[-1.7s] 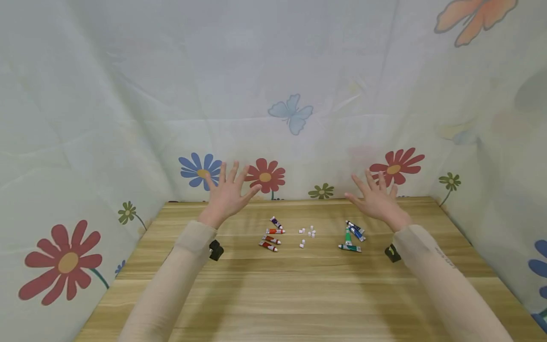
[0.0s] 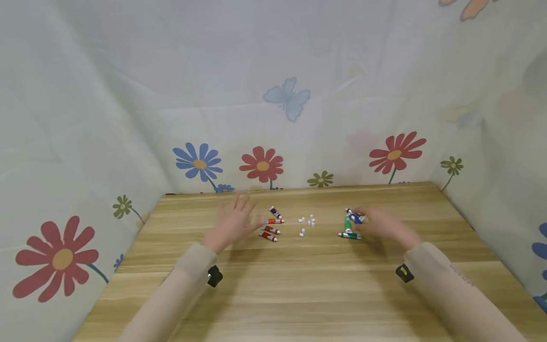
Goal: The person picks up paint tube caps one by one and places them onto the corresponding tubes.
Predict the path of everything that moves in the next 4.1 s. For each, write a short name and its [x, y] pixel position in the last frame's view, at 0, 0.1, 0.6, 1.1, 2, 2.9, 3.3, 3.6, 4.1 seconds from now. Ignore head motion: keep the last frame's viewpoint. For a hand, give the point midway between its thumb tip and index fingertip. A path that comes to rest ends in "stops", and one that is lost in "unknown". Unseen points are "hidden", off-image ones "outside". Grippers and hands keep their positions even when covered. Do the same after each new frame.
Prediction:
dark green paint tube: [350, 236] [350, 236] [350, 236] [348, 235] [348, 235] [350, 221] [352, 201] [349, 195] [343, 187]
small white cap: [301, 235] [301, 235] [301, 235] [301, 235] [301, 235] [296, 222] [293, 216] [291, 204] [285, 186]
left hand: [257, 208] [259, 213] [269, 223] [285, 226] [297, 234] [291, 222] [288, 215] [285, 206] [280, 188]
right hand: [345, 216] [344, 222] [344, 236] [343, 237] [343, 237] [346, 223] [349, 205] [347, 200] [341, 192]

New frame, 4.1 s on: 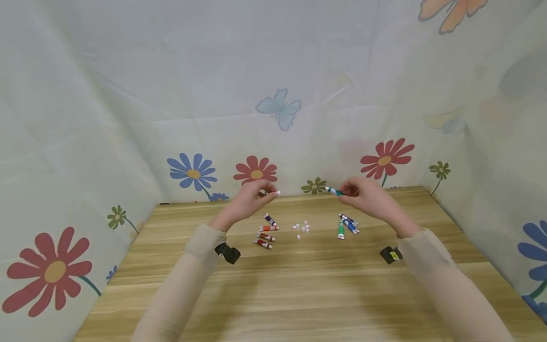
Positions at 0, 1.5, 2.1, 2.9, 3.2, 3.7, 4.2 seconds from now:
dark green paint tube: [334, 192] [310, 206] [307, 211] stops
small white cap: [278, 193] [283, 202] [287, 207] [288, 209] stops
left hand: [273, 195] [275, 205] [278, 211] [279, 213] [282, 215] stops
right hand: [333, 197] [308, 211] [304, 215] stops

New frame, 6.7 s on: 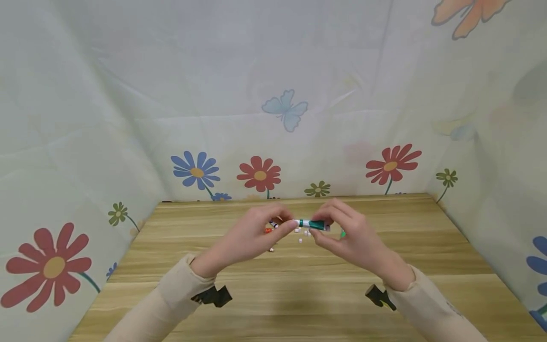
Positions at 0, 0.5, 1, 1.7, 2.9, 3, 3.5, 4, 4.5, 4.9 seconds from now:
dark green paint tube: [313, 224] [315, 228] [312, 228] [310, 230] [308, 233] [308, 234] [308, 231] [307, 230] [304, 221] [304, 216]
small white cap: [296, 222] [298, 226] [294, 226] [293, 229] [291, 232] [290, 233] [292, 231] [291, 231] [291, 221] [289, 215]
left hand: [292, 226] [294, 228] [291, 231] [291, 233] [288, 236] [287, 236] [288, 235] [289, 230] [288, 223] [287, 218]
right hand: [306, 225] [306, 229] [303, 229] [303, 232] [300, 235] [299, 235] [303, 234] [302, 232] [304, 223] [308, 218]

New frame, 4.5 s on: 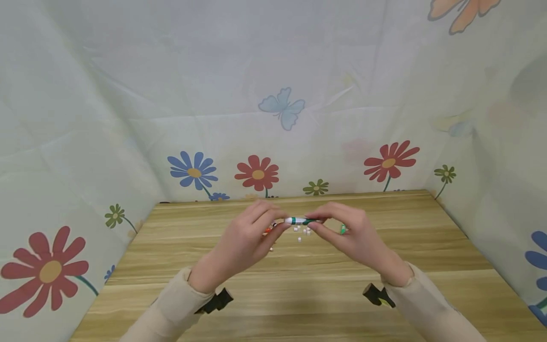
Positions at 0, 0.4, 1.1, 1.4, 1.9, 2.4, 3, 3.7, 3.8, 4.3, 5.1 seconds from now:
dark green paint tube: [302, 220] [301, 216] [298, 209] [296, 208] [298, 211] [299, 218] [300, 225] [300, 236] [300, 237] [300, 242] [301, 249]
small white cap: [288, 220] [287, 215] [284, 210] [282, 208] [285, 211] [287, 218] [288, 225] [289, 236] [289, 237] [289, 243] [290, 249]
left hand: [285, 223] [284, 218] [282, 210] [279, 209] [281, 211] [282, 217] [283, 224] [283, 234] [283, 235] [283, 241] [283, 246]
right hand: [302, 222] [306, 218] [305, 207] [303, 207] [303, 208] [303, 215] [302, 221] [303, 231] [303, 233] [302, 238] [302, 244]

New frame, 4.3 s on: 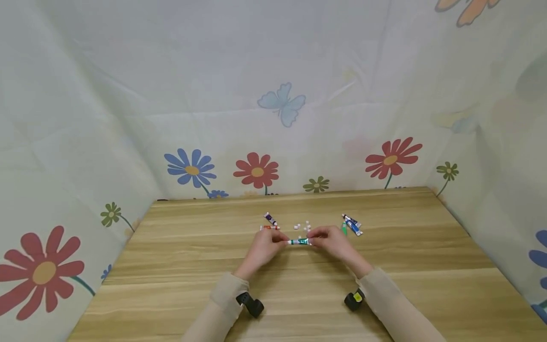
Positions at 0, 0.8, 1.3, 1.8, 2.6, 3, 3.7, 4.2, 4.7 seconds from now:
left hand: [283, 240] [284, 245] [284, 247] [284, 248] [285, 248] [278, 239] [265, 228] [267, 229] [275, 227]
right hand: [302, 237] [303, 243] [303, 245] [303, 245] [306, 245] [318, 231] [340, 221] [337, 227] [334, 231]

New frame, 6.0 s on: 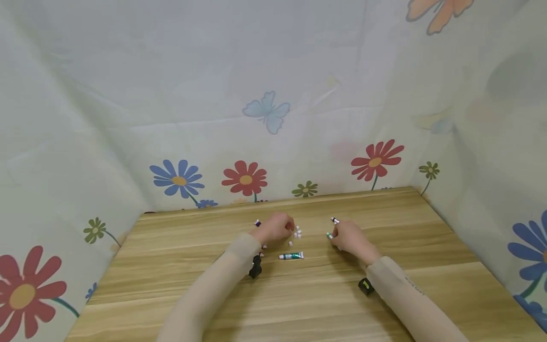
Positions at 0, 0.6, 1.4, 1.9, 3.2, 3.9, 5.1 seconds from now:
light green paint tube: [331, 237] [331, 231] [327, 216] [320, 215] [305, 229] [305, 235] [304, 243]
small white cap: [293, 228] [291, 220] [282, 205] [273, 197] [283, 222] [290, 230] [289, 238]
left hand: [287, 229] [286, 221] [279, 205] [269, 198] [279, 222] [285, 230] [286, 241]
right hand: [326, 238] [325, 232] [320, 218] [312, 218] [294, 231] [291, 236] [291, 245]

